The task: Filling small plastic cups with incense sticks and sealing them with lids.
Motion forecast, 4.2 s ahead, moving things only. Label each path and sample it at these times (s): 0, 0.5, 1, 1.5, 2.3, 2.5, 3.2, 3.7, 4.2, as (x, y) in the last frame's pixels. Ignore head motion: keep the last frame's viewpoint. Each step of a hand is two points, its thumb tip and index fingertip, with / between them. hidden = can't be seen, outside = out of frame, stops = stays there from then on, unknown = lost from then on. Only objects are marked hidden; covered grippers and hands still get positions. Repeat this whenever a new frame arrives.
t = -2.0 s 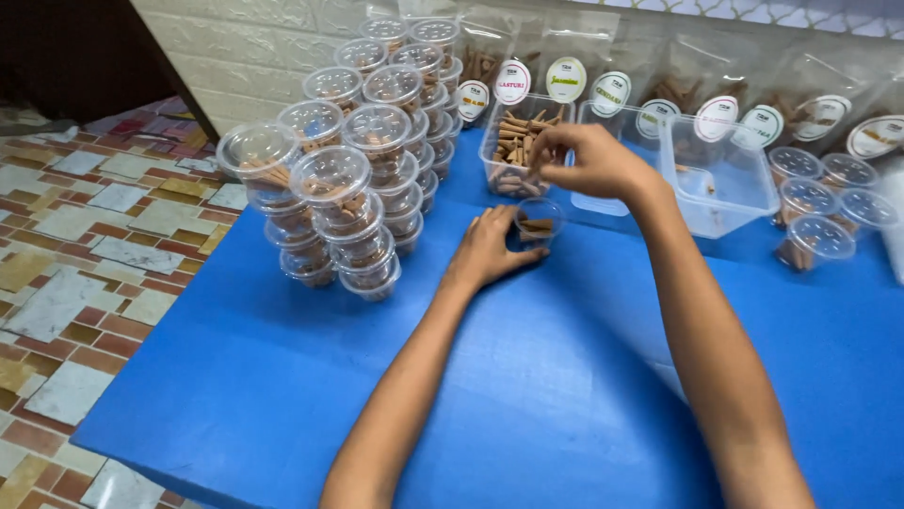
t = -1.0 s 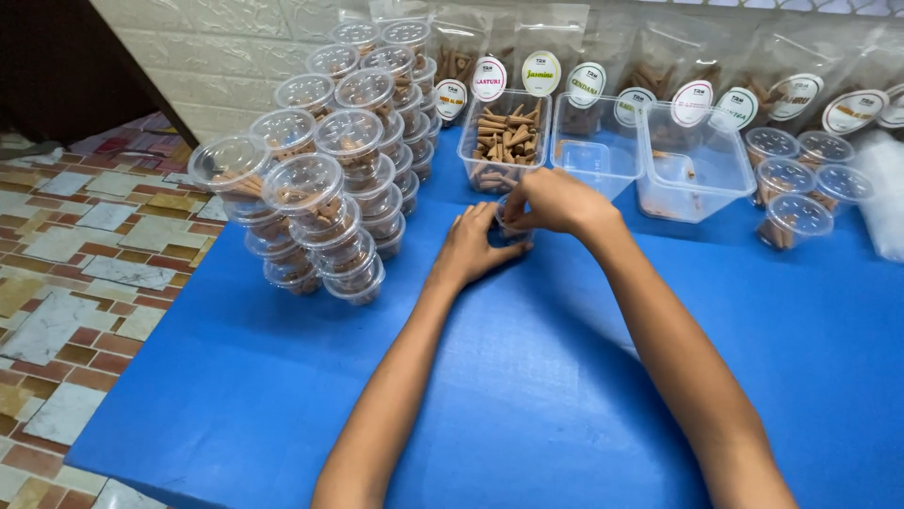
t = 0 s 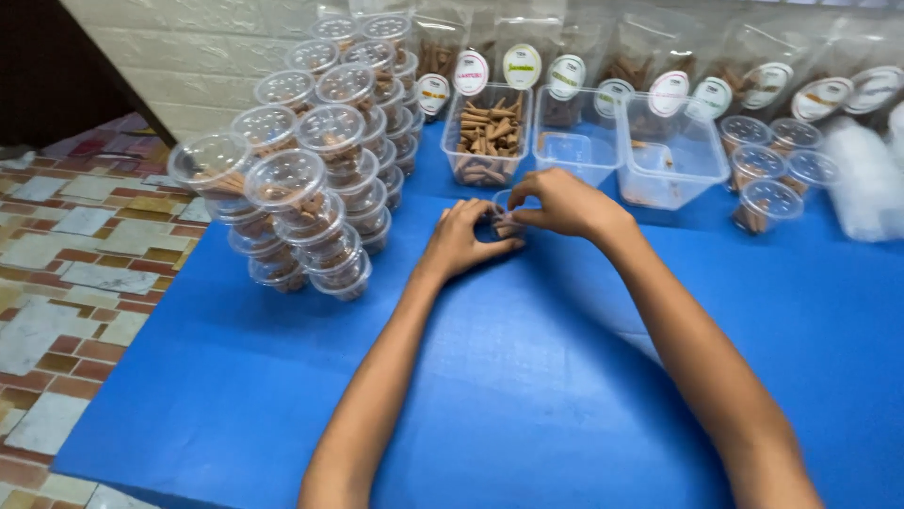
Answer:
small clear plastic cup: (507, 218) (684, 290) (858, 275) (869, 267) (871, 263) (878, 270) (708, 286) (700, 284) (700, 284)
clear perforated round lid: hidden hidden hidden hidden outside outside (763, 228) (724, 233) (718, 214)
left hand: (519, 247)/(500, 217) (687, 327)/(669, 284) (857, 309)/(829, 269) (871, 297)/(831, 265) (877, 295)/(832, 264) (890, 301)/(833, 279) (699, 319)/(692, 276) (724, 233)/(707, 207) (711, 204)/(705, 204)
right hand: (510, 217)/(511, 210) (706, 297)/(701, 290) outside outside outside outside (778, 206)/(785, 195) (740, 200)/(749, 194) (742, 206)/(733, 222)

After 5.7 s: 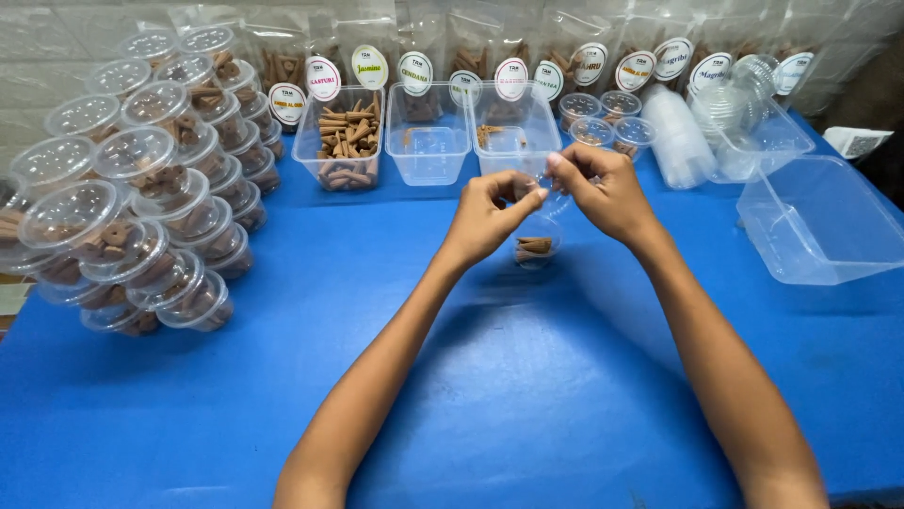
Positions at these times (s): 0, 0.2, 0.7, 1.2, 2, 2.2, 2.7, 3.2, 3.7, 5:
small clear plastic cup: (534, 245) (534, 245) (534, 245) (534, 245) (534, 245) (534, 245) (527, 233) (505, 223) (494, 221) (489, 220)
clear perforated round lid: (545, 192) (535, 177) (520, 178) (520, 190) (532, 196) (532, 185) (550, 188) (504, 203) (495, 208) (493, 206)
left hand: (545, 192)/(542, 193) (528, 173)/(528, 174) (506, 160)/(510, 165) (517, 173)/(518, 176) (535, 179)/(530, 188) (541, 190)/(518, 167) (544, 255)/(497, 163) (522, 238)/(471, 159) (513, 238)/(495, 184) (510, 227)/(495, 198)
right hand: (548, 156)/(549, 179) (551, 153)/(548, 188) (541, 163)/(541, 201) (543, 161)/(547, 195) (540, 161)/(538, 184) (546, 167)/(548, 163) (563, 168)/(555, 159) (514, 196)/(495, 182) (498, 229)/(483, 204) (498, 215)/(488, 192)

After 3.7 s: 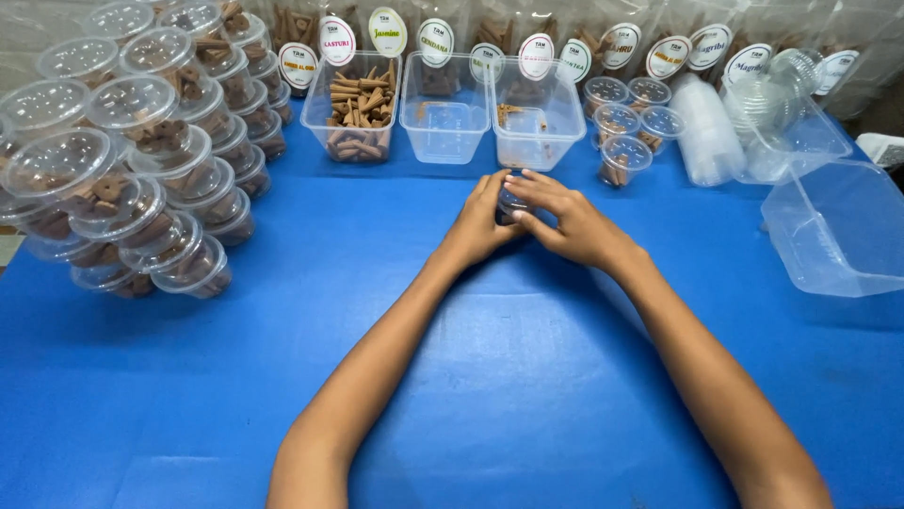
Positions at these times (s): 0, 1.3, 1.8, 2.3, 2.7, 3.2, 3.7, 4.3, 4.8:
small clear plastic cup: (511, 208) (508, 207) (497, 195) (510, 192) (511, 181) (539, 171) (538, 177) (531, 179) (541, 171)
clear perforated round lid: (516, 194) (513, 192) (502, 184) (516, 173) (513, 170) (540, 164) (539, 172) (530, 175) (542, 165)
left hand: (530, 227)/(515, 169) (529, 215)/(515, 183) (522, 190)/(502, 166) (496, 172)/(508, 152) (521, 174)/(501, 150) (536, 168)/(513, 150) (531, 163)/(522, 147) (535, 159)/(526, 145) (539, 164)/(520, 140)
right hand: (517, 217)/(503, 189) (518, 202)/(510, 177) (506, 217)/(515, 165) (539, 185)/(537, 177) (531, 192)/(544, 147) (543, 170)/(539, 153) (544, 171)/(540, 155) (549, 174)/(559, 169) (545, 175)/(566, 169)

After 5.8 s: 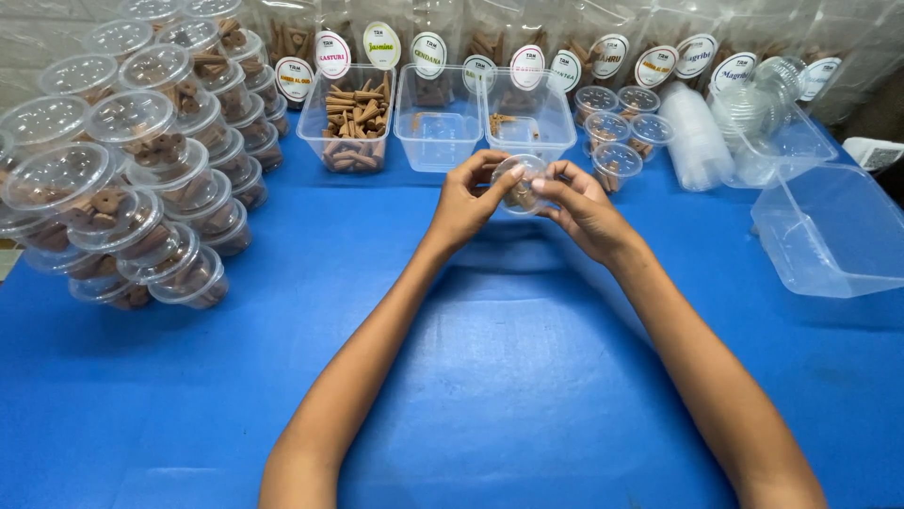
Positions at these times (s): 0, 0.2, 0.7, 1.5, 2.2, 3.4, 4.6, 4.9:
small clear plastic cup: (521, 188) (520, 196) (548, 196) (649, 172) (655, 169) stops
clear perforated round lid: (521, 184) (517, 193) (547, 194) (656, 161) stops
small clear plastic cup: hidden hidden hidden hidden hidden (726, 179) (393, 223) (395, 221)
stack of nested empty cups: (695, 139) (695, 139) (695, 139) (695, 139) (695, 139) (709, 133) (644, 140) (644, 140)
left hand: (524, 171)/(518, 157) (526, 166)/(525, 159) (541, 174)/(524, 174) (626, 208)/(623, 166) (637, 210)/(627, 166) (670, 207)/(651, 158) (411, 241)/(379, 188) (412, 242)/(375, 191)
right hand: (533, 182)/(546, 177) (528, 199)/(541, 183) (547, 233)/(537, 160) (639, 166)/(667, 148) (660, 178)/(663, 153) (755, 168)/(729, 152) (428, 275)/(410, 232) (411, 156)/(398, 144)

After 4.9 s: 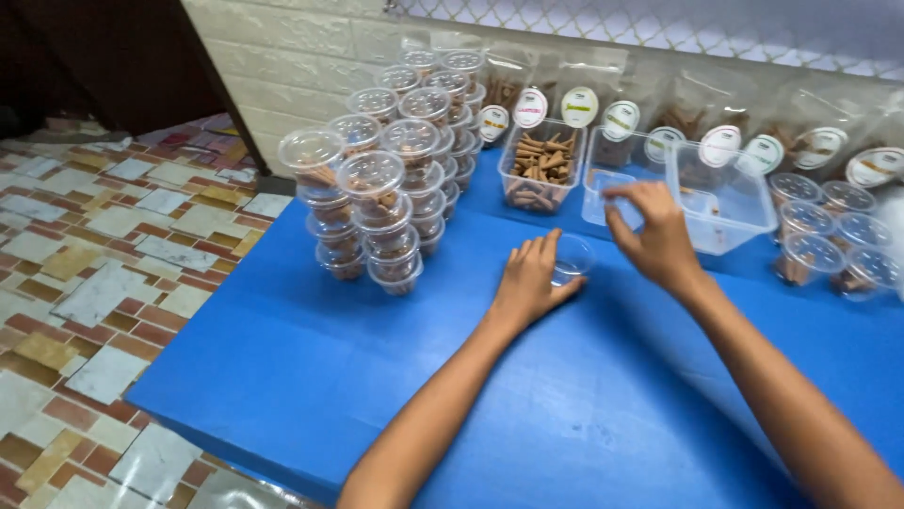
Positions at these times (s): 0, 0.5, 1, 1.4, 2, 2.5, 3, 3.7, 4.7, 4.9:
brown incense cone: hidden hidden hidden hidden hidden hidden hidden (526, 160) (557, 257) (557, 256)
right hand: (608, 208)/(602, 195) (560, 170)/(556, 164) (549, 155)/(555, 148) (570, 254)/(568, 248) (560, 269)/(559, 257) (558, 189)/(561, 186) (531, 180)/(530, 178) (533, 161)/(542, 163) (559, 264)/(555, 257) (561, 263)/(554, 256)

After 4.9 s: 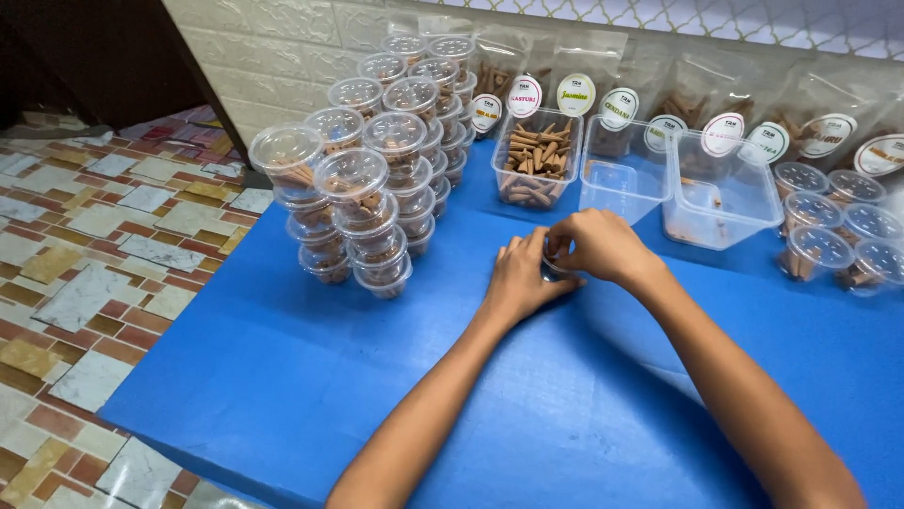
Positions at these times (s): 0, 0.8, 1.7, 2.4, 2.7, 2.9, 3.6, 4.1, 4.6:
brown incense cone: hidden (514, 163) (556, 255) hidden hidden hidden hidden hidden (560, 262)
right hand: (560, 261)/(553, 254) (508, 163)/(514, 153) (556, 250)/(554, 248) (557, 262)/(554, 262) (560, 265)/(557, 263) (562, 264)/(555, 261) (567, 261)/(559, 259) (563, 268)/(558, 265) (564, 229)/(568, 220)

